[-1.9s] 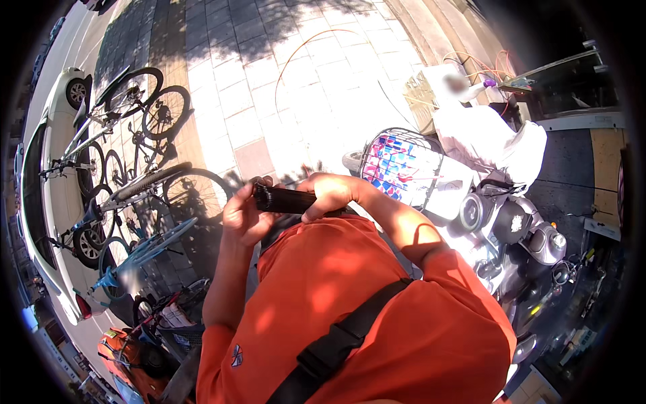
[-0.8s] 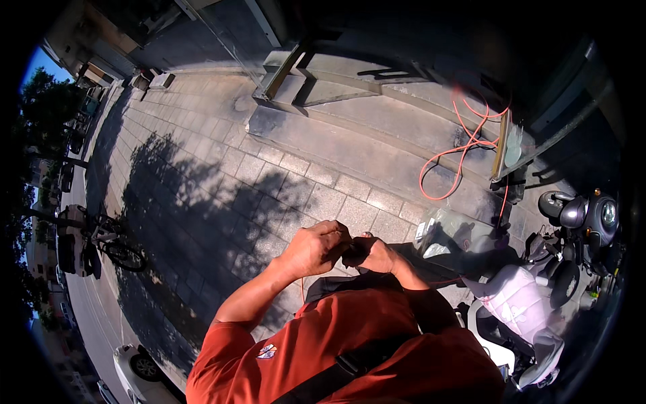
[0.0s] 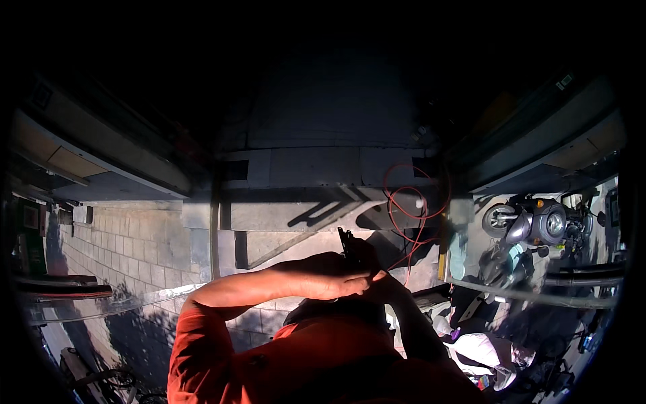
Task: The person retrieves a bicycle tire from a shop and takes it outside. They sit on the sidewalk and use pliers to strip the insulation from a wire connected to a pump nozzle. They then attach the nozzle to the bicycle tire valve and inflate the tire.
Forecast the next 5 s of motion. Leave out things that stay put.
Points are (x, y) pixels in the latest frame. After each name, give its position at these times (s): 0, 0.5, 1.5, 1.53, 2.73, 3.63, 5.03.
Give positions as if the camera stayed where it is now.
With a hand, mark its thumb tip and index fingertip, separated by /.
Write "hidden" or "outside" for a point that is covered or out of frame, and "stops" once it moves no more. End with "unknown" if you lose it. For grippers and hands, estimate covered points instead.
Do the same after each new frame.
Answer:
bundle of black strips: (350, 252) (348, 96) outside outside outside outside outside
left hand: (352, 288)/(360, 283) (324, 91)/(341, 77) outside outside outside outside outside
right hand: (345, 288)/(347, 256) (334, 112)/(323, 118) outside outside outside outside outside

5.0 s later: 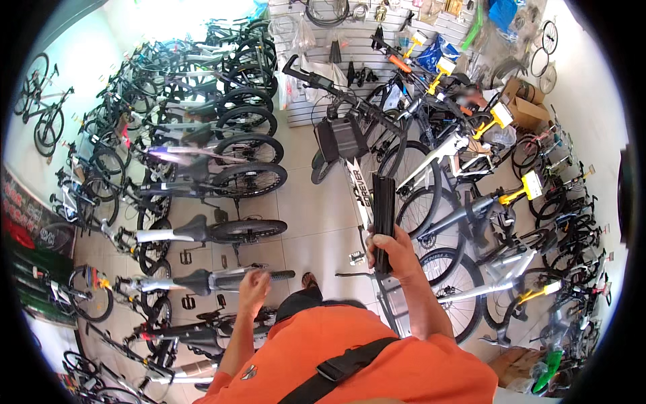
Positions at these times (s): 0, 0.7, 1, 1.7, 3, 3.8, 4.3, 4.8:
bundle of black strips: (383, 222) (357, 64) (346, 44) (329, 60) (348, 76) stops
white and black electric bicycle with rear rack: (359, 194) (359, 194) (344, 186) (349, 194) (348, 202) (345, 203) stops
left hand: (267, 276)/(267, 275) (366, 74)/(365, 76) (358, 52)/(354, 52) (338, 66)/(334, 66) (357, 80)/(357, 81) stops
right hand: (375, 239)/(371, 232) (351, 96)/(366, 84) (350, 96)/(361, 90) (298, 93)/(303, 89) stops

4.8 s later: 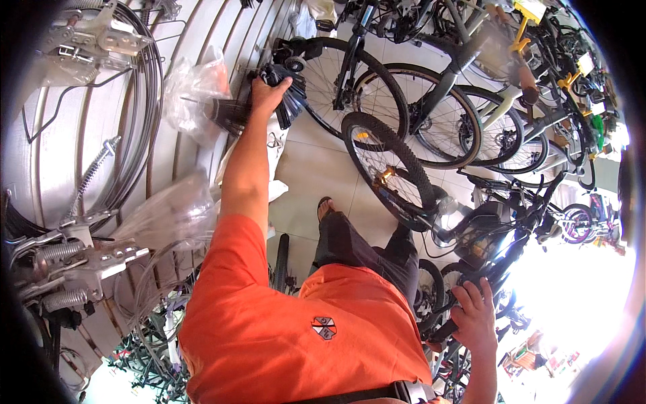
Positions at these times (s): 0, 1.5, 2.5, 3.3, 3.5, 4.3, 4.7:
bundle of black strips: (282, 95) (267, 87) hidden hidden hidden hidden hidden
white and black electric bicycle with rear rack: (478, 228) (492, 242) (452, 157) (452, 157) (452, 157) hidden hidden
left hand: (291, 80)/(282, 75) (339, 119)/(332, 116) (540, 295)/(535, 276) (573, 263)/(574, 259) (574, 259)/(576, 256) (567, 241)/(566, 237) (565, 244)/(564, 241)
right hand: (455, 325)/(457, 315) (450, 316)/(452, 310) (511, 288)/(514, 282) (557, 279)/(552, 280) (550, 281)/(545, 284) (541, 286)/(539, 286) (557, 294)/(555, 293)

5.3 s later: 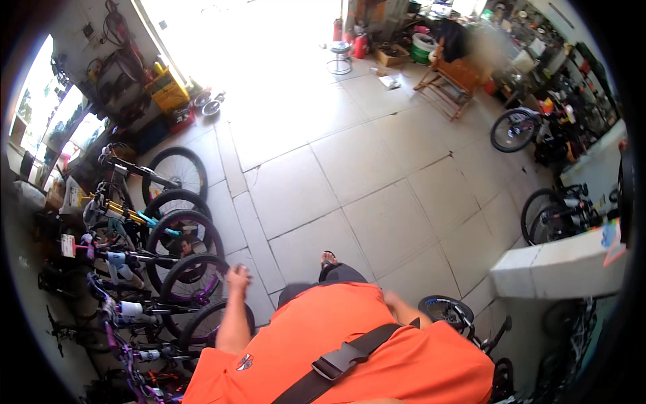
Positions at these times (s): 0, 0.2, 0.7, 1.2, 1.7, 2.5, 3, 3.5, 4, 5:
left hand: (244, 271)/(243, 268) (269, 284)/(266, 286) (220, 132)/(220, 136) (239, 101)/(237, 106) (222, 45)/(222, 48) (237, 43)/(237, 47) (219, 26)/(219, 28) (231, 42)/(231, 45) (203, 22)/(202, 24) (180, 36)/(180, 39)
right hand: (376, 300)/(383, 303) (353, 191)/(353, 196) (334, 159)/(339, 164) (302, 51)/(302, 54) (287, 43)/(289, 46) (271, 14)/(272, 16) (265, 19)/(267, 21) (252, 18)/(254, 20) (235, 23)/(237, 25) (185, 33)/(188, 32)

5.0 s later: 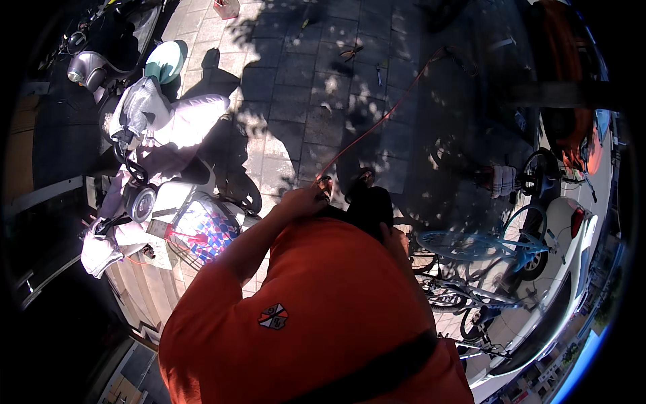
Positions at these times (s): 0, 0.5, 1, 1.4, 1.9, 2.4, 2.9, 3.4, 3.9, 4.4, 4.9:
orange and black needle-nose pliers: (351, 53) (351, 53) (351, 53) (351, 53) (348, 57) (357, 67) (392, 73) (378, 66) (350, 52) (332, 66) (312, 63)
left hand: (327, 205)/(318, 199) (357, 121)/(341, 132) (362, 56)/(350, 65) (344, 49)/(338, 52) (340, 62)/(338, 60) (356, 72)/(353, 76) (395, 78)/(390, 83) (364, 74)/(359, 81) (325, 65)/(324, 73) (303, 62)/(306, 69) (287, 61)/(290, 64)
right hand: (379, 227)/(386, 238) (412, 158)/(419, 174) (417, 98)/(427, 116) (405, 77)/(412, 88) (422, 85)/(424, 87) (415, 81)/(419, 84) (394, 72)/(394, 82) (370, 69)/(368, 76) (339, 58)/(335, 66) (318, 67)/(312, 72) (299, 63)/(292, 69)

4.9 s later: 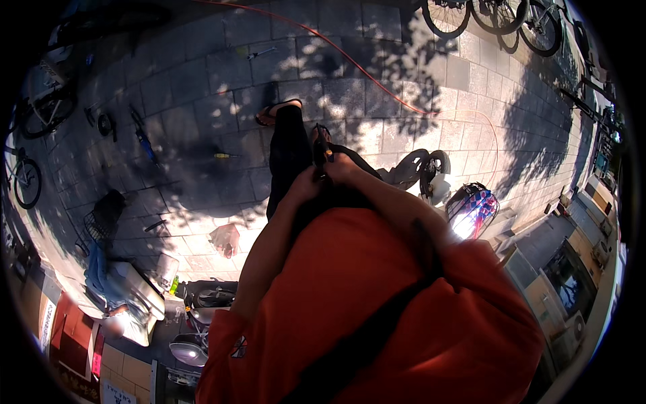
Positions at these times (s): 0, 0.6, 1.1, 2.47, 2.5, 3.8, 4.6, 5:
orange and black needle-nose pliers: (325, 154) (309, 198) (254, 224) (296, 108) (291, 109) (315, 66) (110, 102) (85, 121)
small silver ratchet wrench: (260, 54) (260, 54) (260, 54) (260, 54) (260, 54) (260, 54) (206, 85) (172, 81)
left hand: (326, 180)/(322, 173) (301, 209)/(303, 204) (247, 204)/(254, 200) (255, 23)/(253, 23) (256, 23)/(254, 22) (259, 45)/(255, 49) (132, 97)/(140, 90) (101, 123)/(106, 117)
right hand: (325, 166)/(329, 169) (305, 205)/(309, 207) (264, 228)/(272, 233) (285, 124)/(288, 132) (283, 124)/(287, 132) (321, 91)/(327, 95) (133, 104)/(135, 106) (101, 121)/(104, 120)

